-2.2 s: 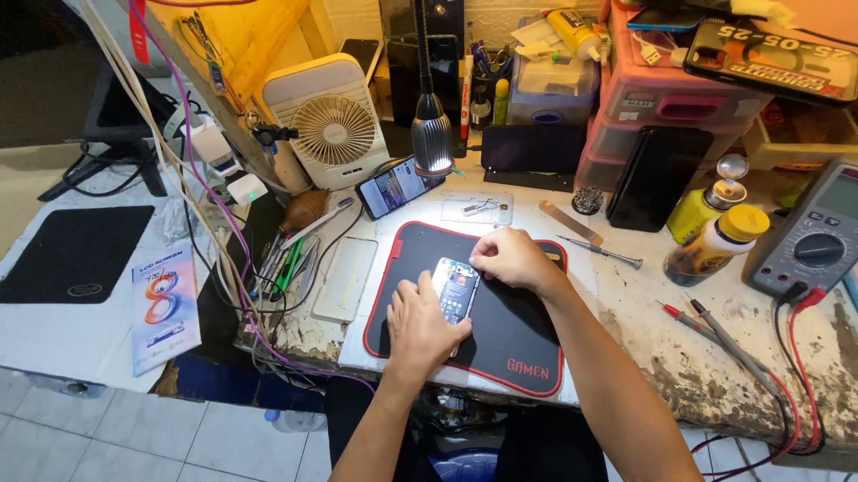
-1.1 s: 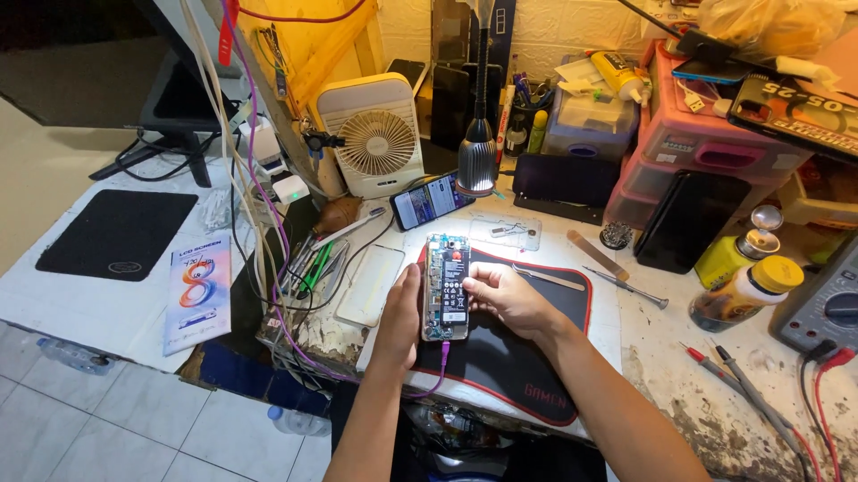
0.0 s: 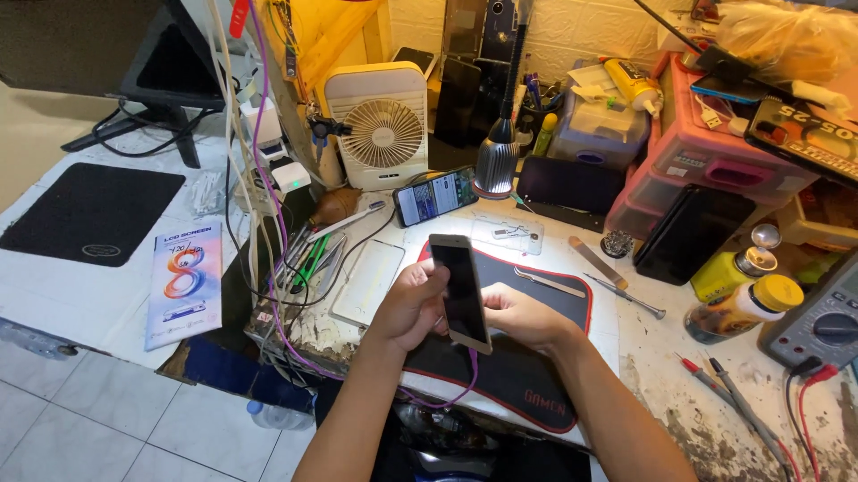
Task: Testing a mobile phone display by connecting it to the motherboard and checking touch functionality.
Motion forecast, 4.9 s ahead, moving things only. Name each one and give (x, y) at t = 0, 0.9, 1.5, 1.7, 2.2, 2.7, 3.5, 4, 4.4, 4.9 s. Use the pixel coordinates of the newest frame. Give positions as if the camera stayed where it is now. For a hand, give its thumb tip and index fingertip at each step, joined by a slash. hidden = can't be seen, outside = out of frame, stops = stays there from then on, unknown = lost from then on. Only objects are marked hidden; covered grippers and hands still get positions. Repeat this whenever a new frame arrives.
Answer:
gold smartphone with back cover removed: (460, 293) (442, 323) (447, 317) (448, 318) (450, 317) (452, 318) (453, 324) (453, 318) stops
curved metal tweezers: (550, 283) (516, 257) (466, 292) (466, 291) (468, 292) (471, 290) (476, 292) (476, 294) (477, 294) (506, 282)
left hand: (454, 268)/(459, 279) (438, 307)/(477, 294) (442, 302)/(462, 309) (445, 302)/(462, 311) (447, 299)/(462, 313) (451, 298)/(464, 311) (425, 305)/(434, 314) (460, 293)/(470, 304) (464, 300)/(473, 310) (443, 289)/(462, 289)
right hand: (452, 315)/(450, 335) (520, 253)/(507, 257) (472, 295)/(461, 280) (472, 295)/(462, 282) (474, 295)/(464, 279) (476, 293)/(462, 275) (477, 295)/(464, 274) (477, 297)/(465, 279) (476, 297)/(465, 280) (498, 292)/(490, 272)

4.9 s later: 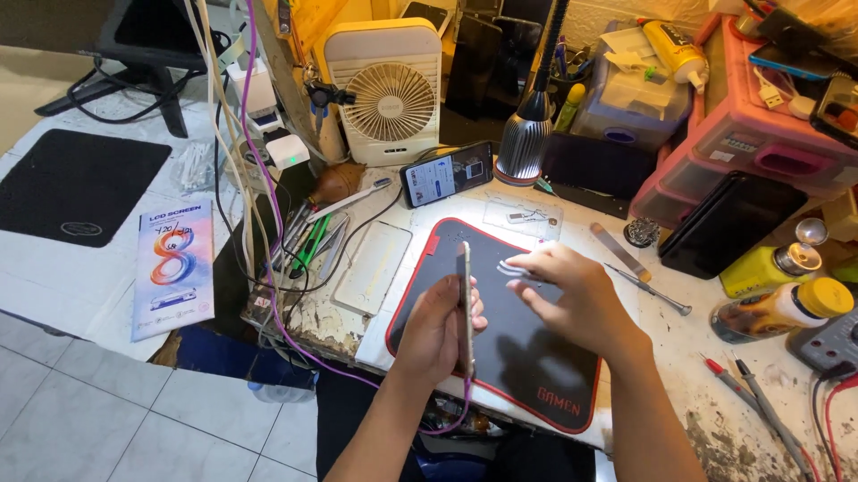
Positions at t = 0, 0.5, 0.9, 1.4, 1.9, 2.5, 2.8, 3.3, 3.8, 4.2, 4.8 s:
curved metal tweezers: (526, 274) (537, 272) (512, 277) (486, 286) (490, 290) (501, 296) stops
left hand: (456, 281)/(477, 281) (457, 277)/(464, 278) (458, 275)/(481, 277) (456, 289)/(472, 295) (456, 288)/(473, 299) (469, 295)/(484, 304) (470, 296)/(487, 304) (476, 304)/(491, 303) (478, 303)/(492, 302) (477, 301)/(491, 301) (476, 295)/(482, 303)
right hand: (517, 286)/(509, 263) (513, 272)/(508, 261) (502, 280)/(494, 262) (482, 296)/(473, 277) (485, 297)/(475, 274) (487, 299)/(473, 287) (490, 291)/(482, 295) (495, 288)/(488, 299) (496, 292)/(489, 300) (496, 293)/(487, 297) (491, 290)/(483, 296)

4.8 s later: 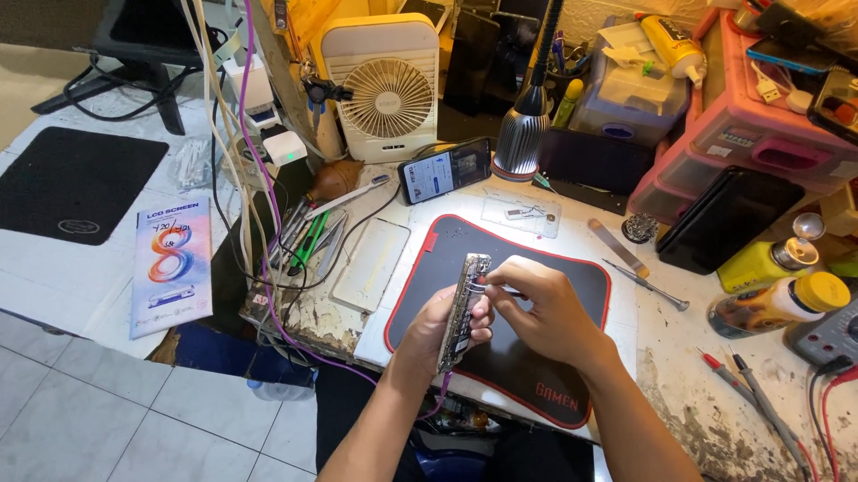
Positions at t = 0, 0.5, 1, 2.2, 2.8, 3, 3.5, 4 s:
curved metal tweezers: (505, 291) (529, 277) (507, 290) stops
left hand: (475, 291)/(481, 299) (453, 269)/(468, 279) (460, 284)/(481, 297) (463, 286)/(493, 292) (469, 290)/(483, 304) (471, 292)/(482, 307) stops
right hand: (490, 285)/(482, 291) (514, 274)/(507, 280) (487, 285)/(480, 291) stops

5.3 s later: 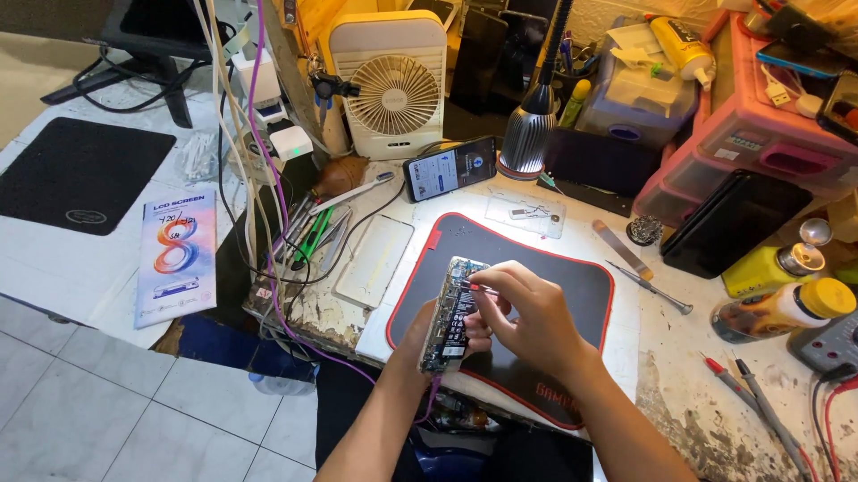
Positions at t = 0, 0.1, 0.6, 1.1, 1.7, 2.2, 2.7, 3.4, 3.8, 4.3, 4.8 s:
left hand: (454, 295)/(482, 305) (447, 297)/(471, 307) (431, 300)/(465, 306) (439, 295)/(469, 310) (435, 295)/(469, 308) (444, 296)/(471, 306) (442, 293)/(470, 304) (418, 306)/(441, 316) stops

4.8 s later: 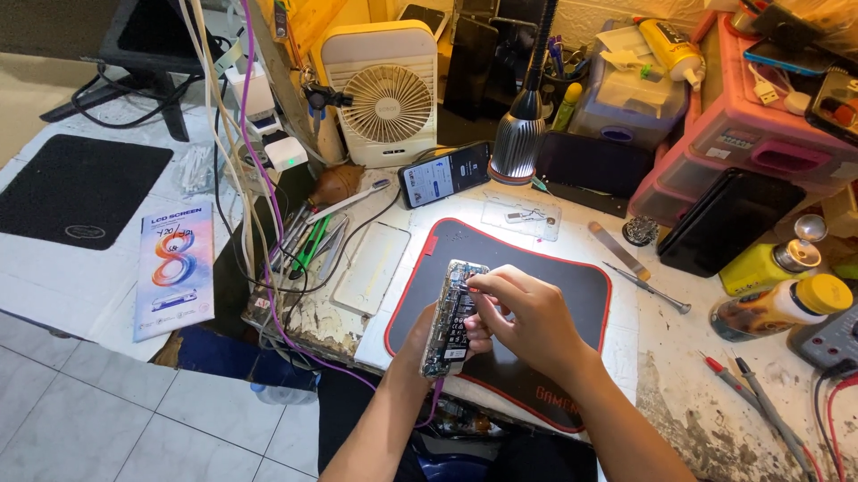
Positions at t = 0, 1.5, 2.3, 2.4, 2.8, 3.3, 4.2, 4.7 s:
left hand: (420, 314)/(439, 324) (424, 313)/(441, 324) (427, 313)/(442, 325) (427, 313)/(443, 324) (429, 312)/(445, 324) (433, 312)/(447, 324) (436, 311)/(450, 323) (478, 297)/(494, 313)

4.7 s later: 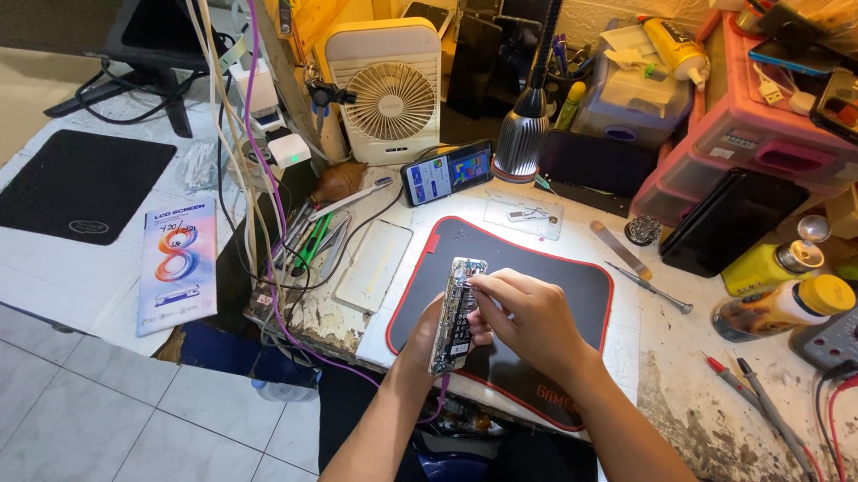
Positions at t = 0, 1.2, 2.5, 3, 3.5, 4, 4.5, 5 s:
gold smartphone with back cover removed: (457, 316) (456, 317) (485, 207) (500, 216) (493, 227) (470, 237) (471, 237) (458, 227)
curved metal tweezers: (488, 295) hidden hidden hidden hidden (515, 253) (505, 293) (495, 294)
left hand: (479, 295)/(495, 311) (468, 284)/(472, 305) (469, 193)/(465, 200) (483, 206)/(482, 212) (473, 216)/(470, 219) (456, 215)/(464, 203) (447, 215)/(458, 211) (431, 207)/(442, 204)

